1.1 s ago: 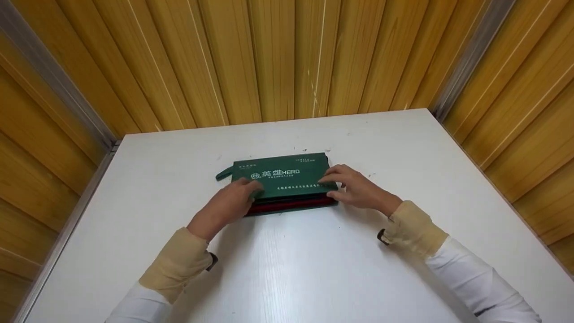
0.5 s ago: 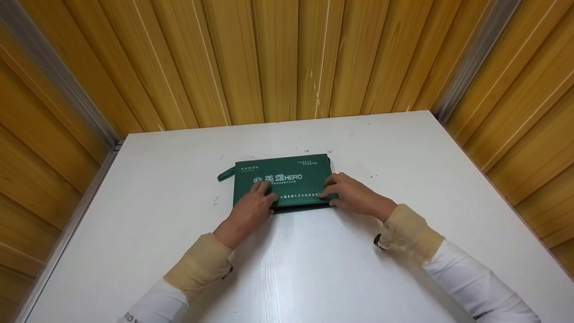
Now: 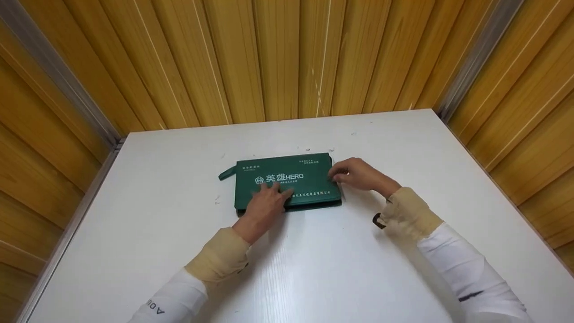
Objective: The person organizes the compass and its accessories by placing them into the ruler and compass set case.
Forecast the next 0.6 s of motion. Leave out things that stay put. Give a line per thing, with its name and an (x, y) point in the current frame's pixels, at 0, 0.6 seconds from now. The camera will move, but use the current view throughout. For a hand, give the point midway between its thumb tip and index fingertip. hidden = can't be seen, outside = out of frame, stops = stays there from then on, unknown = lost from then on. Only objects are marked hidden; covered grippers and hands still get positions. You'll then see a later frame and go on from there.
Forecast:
right hand: (337, 181) (334, 159)

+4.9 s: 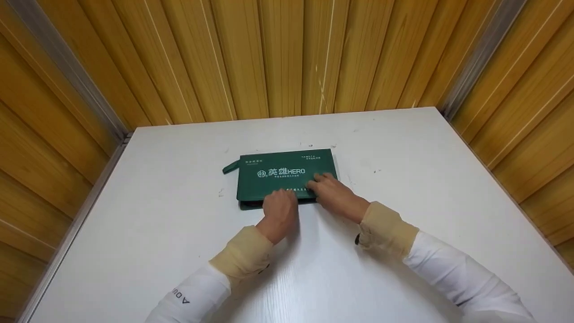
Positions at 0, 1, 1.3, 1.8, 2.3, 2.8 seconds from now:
left hand: (293, 207) (241, 214) (233, 205) (231, 189) (232, 178) (231, 166)

